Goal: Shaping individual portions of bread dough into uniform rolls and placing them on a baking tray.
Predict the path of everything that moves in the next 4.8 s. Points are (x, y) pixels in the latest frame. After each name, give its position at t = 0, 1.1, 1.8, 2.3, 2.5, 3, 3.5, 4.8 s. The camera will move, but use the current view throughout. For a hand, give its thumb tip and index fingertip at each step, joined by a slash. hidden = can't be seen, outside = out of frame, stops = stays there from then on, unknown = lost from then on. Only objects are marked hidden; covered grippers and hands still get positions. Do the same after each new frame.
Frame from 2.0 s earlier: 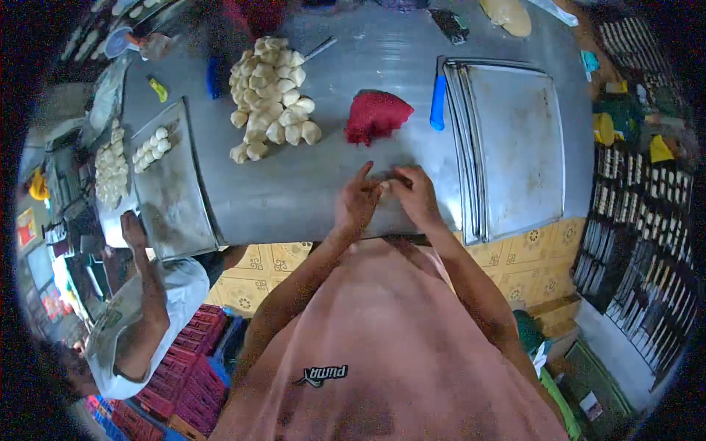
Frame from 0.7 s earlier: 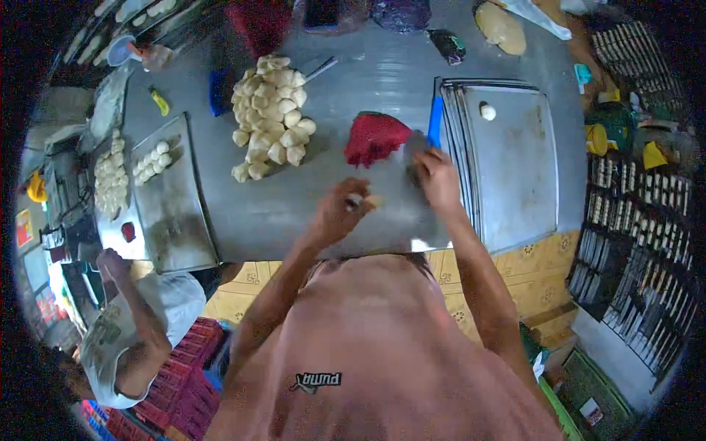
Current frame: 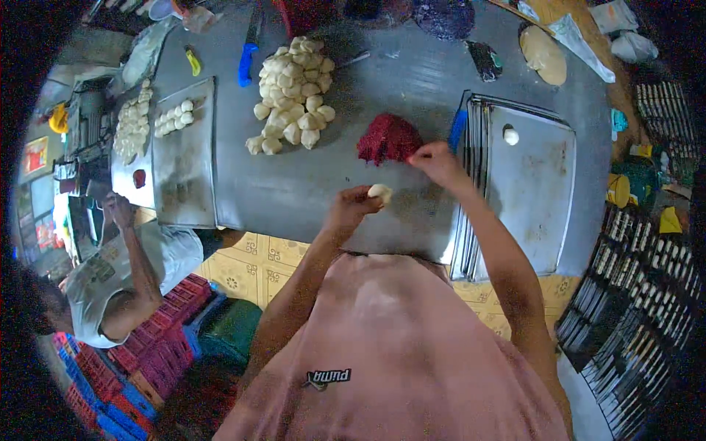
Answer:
white dough ball: (379, 194) (383, 195) (406, 208) (398, 205) (426, 198) (514, 153) stops
white dough ball: hidden hidden hidden hidden hidden hidden (355, 152) (391, 190)
left hand: (381, 202)/(381, 192) (382, 196)/(387, 189) (398, 221)/(404, 194) (392, 197)/(388, 179) (411, 192)/(413, 182) (365, 178)/(363, 167) (357, 160)/(360, 143) (392, 196)/(397, 190)
right hand: (409, 161)/(415, 162) (391, 201)/(389, 185) (405, 207)/(405, 207) (409, 204)/(410, 193) (427, 196)/(431, 189) (508, 157)/(514, 151) (432, 191)/(434, 178) (400, 196)/(407, 179)

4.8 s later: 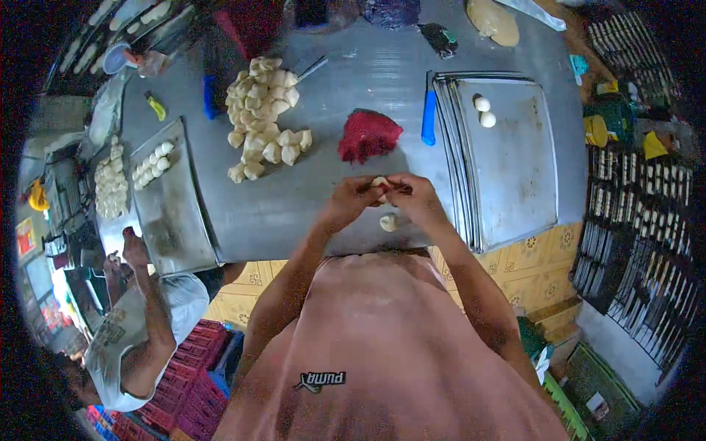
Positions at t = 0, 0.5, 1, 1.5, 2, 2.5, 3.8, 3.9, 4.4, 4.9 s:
white dough ball: (381, 185) (388, 186) (405, 197) (397, 191) (496, 103) stops
white dough ball: (388, 223) (388, 223) (388, 223) (388, 223) (388, 223) (386, 214) (379, 187) (381, 186) (392, 195) (395, 199)
left hand: (383, 190)/(386, 184) (390, 189)/(388, 175) (400, 203)/(402, 185) (391, 185)/(382, 164) (383, 208)/(375, 193) (387, 220)/(384, 209) (385, 194)/(387, 188) (383, 194)/(386, 189) (392, 206)/(392, 198) (392, 213)/(390, 191)
right hand: (391, 189)/(393, 171) (396, 188)/(391, 176) (407, 193)/(404, 191) (412, 183)/(413, 171) (494, 103)/(496, 99) (410, 158)/(410, 146) (386, 193)/(385, 186) (387, 194)/(386, 185) (399, 194)/(397, 187) (396, 200)/(396, 196)

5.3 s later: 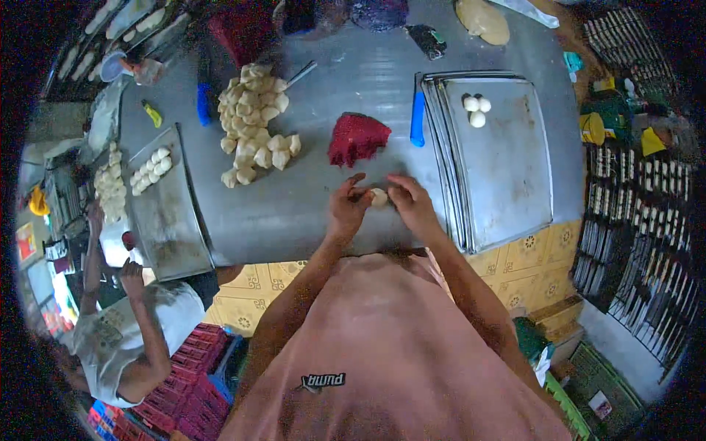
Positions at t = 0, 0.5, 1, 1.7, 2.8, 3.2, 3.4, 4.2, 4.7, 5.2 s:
white dough ball: (378, 197) (493, 124) (489, 119) stops
white dough ball: (293, 144) (293, 144) (294, 144) (359, 209) (366, 195) (379, 205) (382, 204) (398, 197) (490, 105) (494, 106)
left hand: (373, 196)/(362, 173) (385, 187)/(382, 175) (291, 150)/(290, 135) (360, 214)/(357, 202) (367, 194)/(370, 187) (380, 206)/(382, 203) (376, 207)/(375, 201) (387, 196)/(381, 181) (361, 189)/(361, 180) (314, 182)/(310, 178)
right hand: (391, 189)/(393, 178) (490, 121)/(492, 117) (452, 159)/(453, 151) (387, 142)/(390, 134) (376, 203)/(371, 187) (384, 203)/(386, 201) (390, 205)/(394, 204) (396, 201)/(398, 188) (489, 104)/(489, 98) (417, 173)/(416, 168)

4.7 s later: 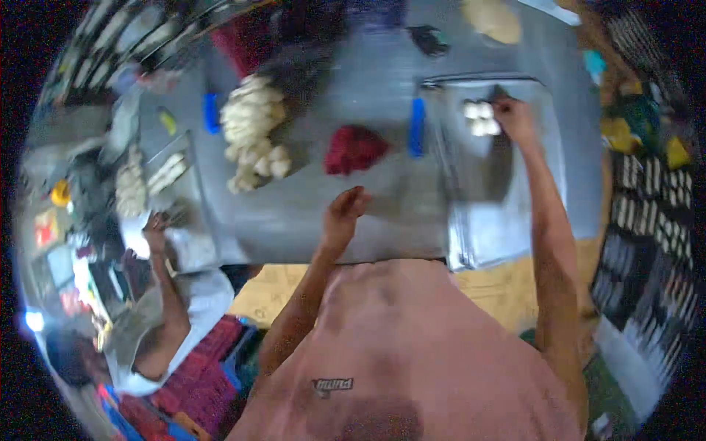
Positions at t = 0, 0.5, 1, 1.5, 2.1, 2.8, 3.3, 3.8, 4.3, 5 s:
white dough ball: hidden (301, 183) (345, 212) (360, 189) (367, 200) (385, 211) (380, 204) (479, 151) (505, 129) (504, 126)
left hand: (358, 199)/(360, 189) (315, 189)/(313, 185) (351, 219)/(349, 207) (360, 191)/(369, 187) (369, 204)/(372, 191) (381, 212)/(380, 197) (374, 206)/(366, 182) (407, 190)/(404, 176) (354, 207)/(356, 197) (334, 210)/(335, 200)
right hand: (498, 109)/(498, 102) (415, 183)/(415, 178) (390, 150)/(393, 145) (382, 211)/(374, 198) (374, 206)/(371, 193) (394, 210)/(391, 207) (384, 201)/(384, 192) (478, 156)/(481, 147) (499, 122)/(502, 128) (393, 165)/(392, 156)

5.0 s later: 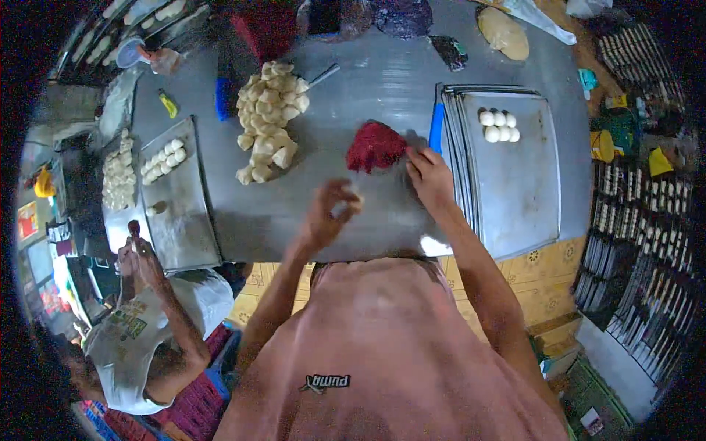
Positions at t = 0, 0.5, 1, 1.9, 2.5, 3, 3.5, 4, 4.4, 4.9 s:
white dough ball: (355, 203) (362, 199) (387, 192) (395, 211) (400, 211) (431, 190) (522, 123) stops
white dough ball: hidden hidden hidden hidden hidden hidden hidden (344, 200) (368, 228) (387, 189)
left hand: (354, 206)/(356, 196) (360, 204)/(362, 194) (389, 199)/(390, 189) (391, 210)/(391, 208) (396, 221)/(396, 198) (409, 192)/(405, 183) (358, 191)/(357, 180) (341, 200)/(337, 195) (370, 235)/(369, 224) (389, 196)/(390, 192)
right hand: (412, 165)/(412, 155) (397, 175)/(399, 171) (391, 188)/(392, 187) (397, 211)/(397, 204) (399, 212)/(399, 207) (436, 191)/(432, 185) (520, 120)/(521, 119) (425, 181)/(423, 172) (406, 155)/(404, 144) (407, 186)/(403, 181)

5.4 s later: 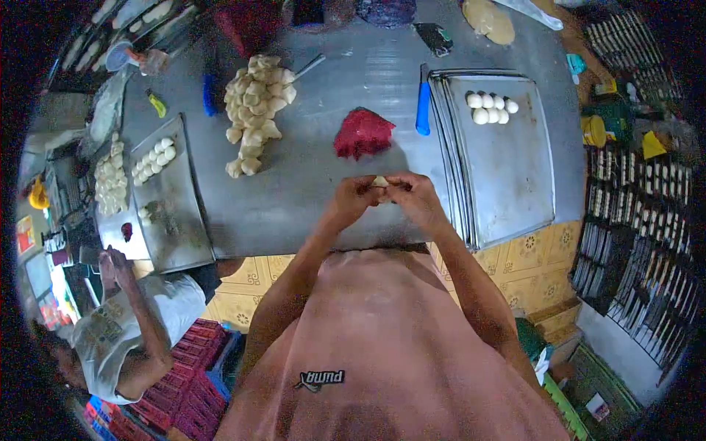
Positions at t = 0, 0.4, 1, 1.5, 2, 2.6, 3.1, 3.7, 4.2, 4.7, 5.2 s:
white dough ball: (379, 183) (382, 184) (398, 197) (393, 194) (519, 121) stops
white dough ball: (250, 165) (250, 165) (250, 165) (250, 165) (250, 165) (254, 163) (355, 219) (365, 177) (371, 183) (380, 187) (395, 195)
pinch of red filling: hidden hidden hidden hidden hidden hidden hidden (369, 173) (375, 191) hidden hidden
left hand: (383, 192)/(384, 183) (381, 186)/(385, 180) (393, 206)/(397, 190) (385, 190)/(375, 170) (397, 188)/(391, 176) (251, 168)/(247, 158) (366, 225)/(364, 211) (366, 187)/(370, 185) (375, 191)/(378, 185) (381, 192)/(385, 187) (393, 204)/(391, 185)
right hand: (388, 190)/(386, 184) (389, 185)/(386, 176) (403, 198)/(400, 195) (402, 188)/(406, 172) (515, 118)/(520, 115) (449, 170)/(448, 161) (388, 151)/(388, 141) (379, 184)/(374, 177) (380, 191)/(378, 181) (388, 188)/(387, 181) (399, 205)/(395, 196)

